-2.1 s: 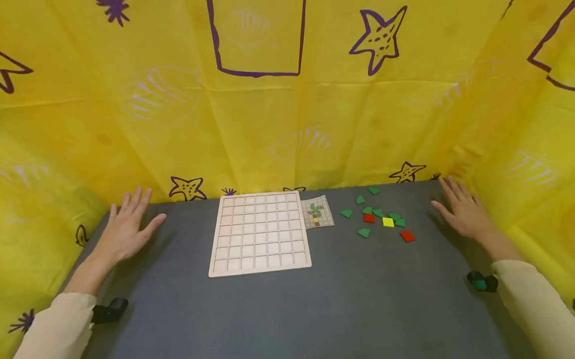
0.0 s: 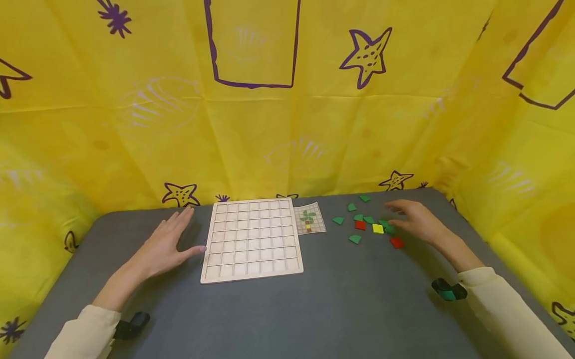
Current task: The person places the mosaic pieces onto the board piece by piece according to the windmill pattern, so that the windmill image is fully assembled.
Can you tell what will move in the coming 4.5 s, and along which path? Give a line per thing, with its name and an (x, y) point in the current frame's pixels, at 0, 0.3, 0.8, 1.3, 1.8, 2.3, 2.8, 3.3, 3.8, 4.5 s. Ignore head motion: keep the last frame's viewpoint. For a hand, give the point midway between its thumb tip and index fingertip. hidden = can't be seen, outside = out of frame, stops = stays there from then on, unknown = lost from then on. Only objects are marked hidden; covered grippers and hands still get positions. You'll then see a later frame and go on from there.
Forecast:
green quarter-circle tile: (355, 239) (355, 239) (355, 239) (355, 239) (354, 241) (346, 232) (322, 226) (302, 218) (279, 212) (253, 213)
left hand: (193, 229) (200, 235) (208, 245) unknown
right hand: (385, 216) (372, 224) (356, 237) (352, 242) (350, 243) (340, 233) (320, 225) (298, 215) (274, 210) (249, 212)

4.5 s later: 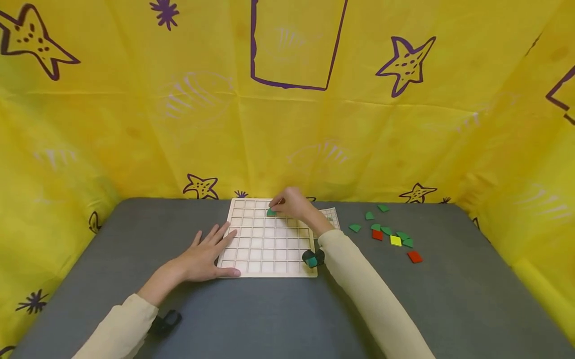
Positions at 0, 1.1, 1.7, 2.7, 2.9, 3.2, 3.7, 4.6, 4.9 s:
green quarter-circle tile: (355, 227) (355, 227) (355, 227) (355, 227) (355, 227) (355, 229) (354, 230) (331, 218) (319, 217)
right hand: (268, 211) (276, 210) (301, 213) (348, 227) (350, 231) (351, 232) (351, 231) (332, 221) (320, 220)

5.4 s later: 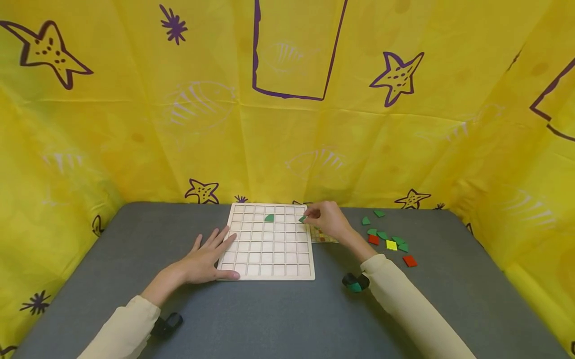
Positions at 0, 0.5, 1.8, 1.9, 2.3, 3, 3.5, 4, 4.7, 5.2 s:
green quarter-circle tile: (303, 219) (285, 222) (269, 226) stops
right hand: (300, 221) (283, 223) (266, 225) (267, 225) (265, 226) (264, 227) (275, 218) (301, 216) (340, 218) (362, 220)

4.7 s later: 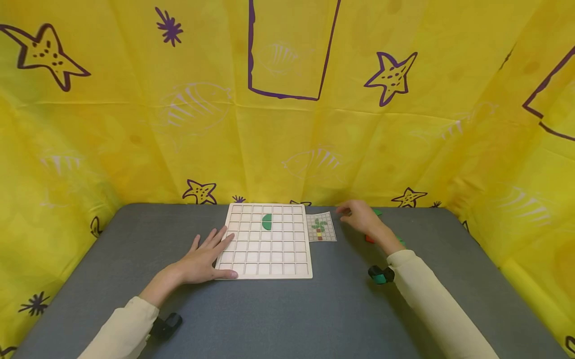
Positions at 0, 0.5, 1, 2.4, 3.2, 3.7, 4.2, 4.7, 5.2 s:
green quarter-circle tile: (362, 220) (362, 220) (362, 221) (311, 216) (286, 223) (277, 225) stops
right hand: (337, 217) (359, 219) (360, 222) (309, 215) (283, 220) (274, 224) (275, 223) (291, 218) (323, 212)

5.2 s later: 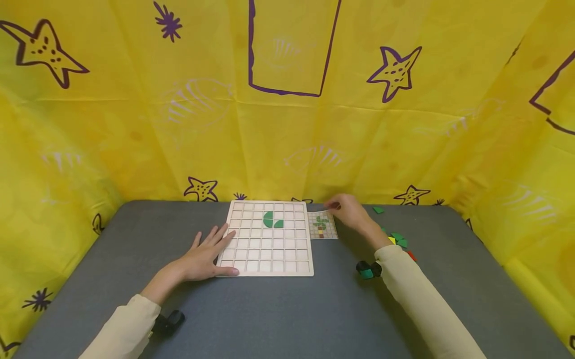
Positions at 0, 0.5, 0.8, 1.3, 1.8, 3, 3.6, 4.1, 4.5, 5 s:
green quarter-circle tile: (379, 209) (379, 209) (379, 209) (378, 210) (376, 212) (349, 209) (323, 212) (302, 219) (290, 224) (288, 223)
right hand: (325, 210) (360, 206) (372, 208) (376, 212) (373, 212) (346, 207) (320, 208) (297, 217) (286, 221) (283, 222)

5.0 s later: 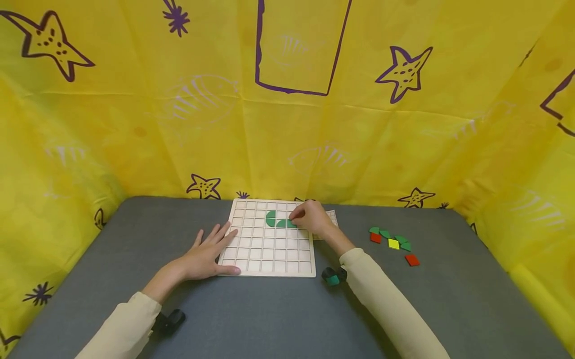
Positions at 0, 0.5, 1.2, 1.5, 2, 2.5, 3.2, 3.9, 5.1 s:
green quarter-circle tile: (375, 230) (375, 230) (375, 230) (375, 230) (375, 230) (375, 232) (365, 222) (340, 218) (289, 230)
right hand: (286, 222) (302, 214) (340, 219) (355, 222) (373, 232) (372, 234) (361, 224) (337, 221) (287, 229)

